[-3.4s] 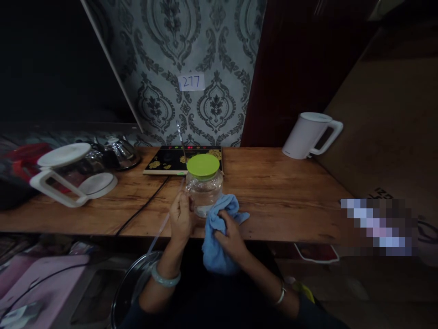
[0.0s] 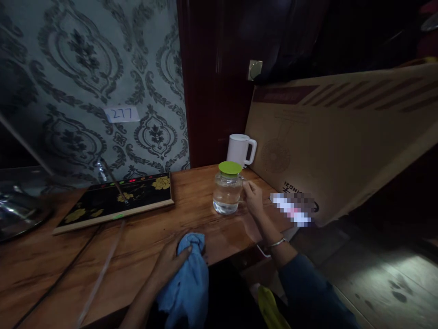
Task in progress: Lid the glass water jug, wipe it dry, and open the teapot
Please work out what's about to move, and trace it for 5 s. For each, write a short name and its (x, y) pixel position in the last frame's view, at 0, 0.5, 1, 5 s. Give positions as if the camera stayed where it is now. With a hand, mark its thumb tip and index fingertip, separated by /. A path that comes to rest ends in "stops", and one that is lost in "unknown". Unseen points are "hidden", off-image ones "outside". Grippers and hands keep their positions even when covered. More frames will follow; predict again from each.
glass water jug with green lid: (228, 188) (250, 169) (253, 165) hidden
blue cloth: (188, 281) (191, 265) (191, 257) (192, 247)
left hand: (191, 245)/(193, 234) (189, 245)/(190, 240) (187, 246)/(187, 239) outside
right hand: (243, 181)/(246, 192) (263, 163)/(263, 172) (266, 158)/(265, 166) (190, 238)/(196, 223)

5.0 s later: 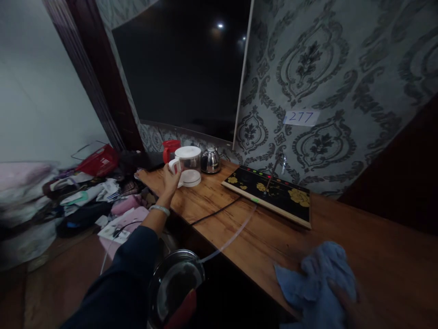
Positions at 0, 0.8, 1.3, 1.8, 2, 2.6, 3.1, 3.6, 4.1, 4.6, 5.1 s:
blue cloth: (319, 286) (320, 299) (319, 298) (349, 314) (359, 319) (358, 316) (366, 326) (285, 288) (209, 185) (200, 196) (200, 196)
glass teapot with white handle: (189, 167) (190, 177) (228, 203) (299, 236) (303, 232) (299, 221) (305, 219) (305, 219) (305, 219) (305, 219) (296, 218)
white teapot lid with steel underside: (188, 152) (187, 158) (221, 173) (292, 199) (298, 200) (294, 197) (293, 198) (293, 198) (293, 198) (293, 198) (288, 197)
left hand: (180, 170)/(174, 163) (183, 170)/(179, 177) (201, 197)/(187, 203) (268, 220)/(250, 229) (277, 220)/(261, 233) (276, 217)/(264, 230) (266, 236)/(255, 217) (278, 269)/(270, 231) (208, 177)/(205, 161) (254, 215)/(251, 209) (272, 221)/(265, 234)
right hand: (327, 276)/(334, 265) (328, 271)/(334, 259) (329, 271)/(334, 259) (372, 286)/(378, 274) (388, 293)/(392, 283) (382, 293)/(385, 283) (398, 309)/(409, 296) (336, 302)/(314, 249) (330, 272)/(313, 259) (350, 255)/(336, 248) (289, 198)/(282, 185)

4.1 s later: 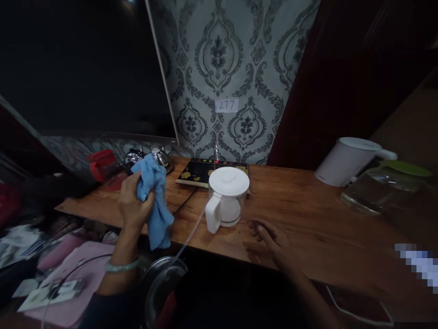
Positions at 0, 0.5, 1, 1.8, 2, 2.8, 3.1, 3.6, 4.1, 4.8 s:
blue cloth: (155, 196) (152, 205) stops
white teapot lid with steel underside: (229, 181) (229, 181) (226, 181) (226, 180) (228, 179) (268, 174) (276, 185) (278, 200) (239, 240) (177, 216)
left hand: (151, 188)/(143, 172) (202, 207)/(201, 202) (216, 207)/(215, 218) (215, 208)/(216, 217) (216, 208)/(215, 217) (214, 207)/(214, 215) (213, 206)/(214, 215) (208, 206)/(201, 199) (220, 230)/(226, 225) (167, 214)/(167, 218)
right hand: (258, 225)/(250, 221) (267, 208)/(261, 206) (226, 182)/(220, 172) (226, 180)/(219, 177) (228, 178)/(221, 174) (274, 170)/(265, 165) (281, 182)/(276, 176) (288, 196)/(280, 190) (245, 221)/(229, 220) (251, 228)/(245, 227)

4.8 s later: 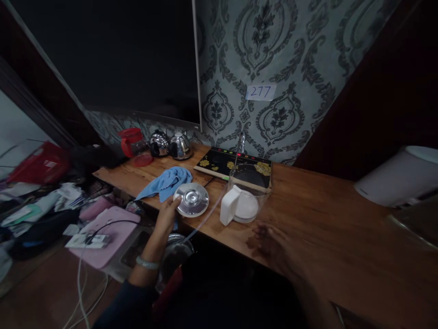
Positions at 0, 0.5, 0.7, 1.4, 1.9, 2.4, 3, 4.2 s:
glass teapot with white handle: (247, 196) (247, 196) (247, 196) (247, 193) (248, 198) (253, 205) hidden (241, 195)
white teapot lid with steel underside: (192, 199) (201, 198) stops
left hand: (183, 196)/(183, 200) (197, 196)/(195, 196) (192, 199)/(189, 196) (179, 190)/(173, 182) (179, 190)/(173, 182) (179, 190)/(173, 182) (178, 190)/(172, 183) (187, 168)/(189, 163)
right hand: (268, 228)/(260, 225) (273, 229)/(266, 227) (274, 230)/(267, 227) (233, 218)/(233, 205) (234, 225)/(234, 211) (274, 218)/(273, 218) unknown

